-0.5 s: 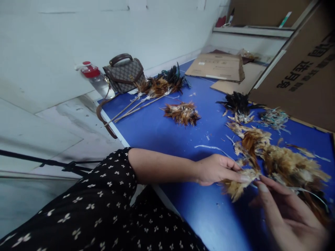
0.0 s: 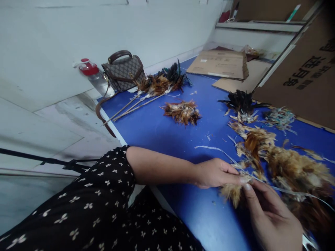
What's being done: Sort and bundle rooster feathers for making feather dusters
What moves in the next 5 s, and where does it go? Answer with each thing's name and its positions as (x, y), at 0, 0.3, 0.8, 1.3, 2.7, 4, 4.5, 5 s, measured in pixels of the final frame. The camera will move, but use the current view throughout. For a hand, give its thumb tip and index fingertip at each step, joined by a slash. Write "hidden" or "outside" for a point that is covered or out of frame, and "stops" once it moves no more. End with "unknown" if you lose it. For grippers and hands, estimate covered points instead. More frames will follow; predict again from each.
left hand: (255, 190)/(246, 187) (256, 197)/(243, 192) (252, 196)/(238, 188) (247, 188)/(244, 193) (253, 200)/(239, 196) (246, 188)/(236, 195) (243, 187)/(236, 194) (252, 197)/(238, 197)

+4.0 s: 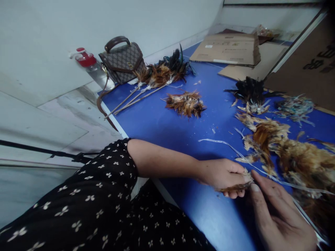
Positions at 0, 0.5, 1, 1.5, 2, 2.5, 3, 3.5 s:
left hand: (254, 184)/(243, 190) (251, 182)/(243, 190) (262, 193)/(245, 192) (255, 188)/(246, 186) (262, 194)/(241, 191) (255, 207)/(240, 196) (270, 194)/(248, 191) (266, 188)/(245, 185)

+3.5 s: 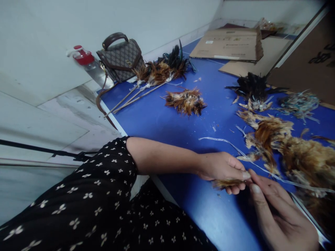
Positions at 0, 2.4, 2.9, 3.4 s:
tan and brown feather bunch: (234, 182) (237, 181) (254, 185) hidden
long white tying string: (263, 170) (263, 170) (255, 149) (249, 134)
left hand: (269, 187)/(246, 184) (271, 188)/(250, 188) (271, 220)/(261, 201) unknown

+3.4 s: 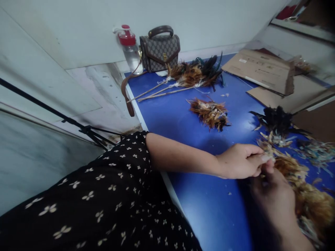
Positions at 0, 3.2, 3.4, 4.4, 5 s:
tan and brown feather bunch: hidden (254, 200) (251, 197) (255, 212) (263, 198)
long white tying string: (267, 167) (308, 238) (309, 236) (309, 238) (306, 238)

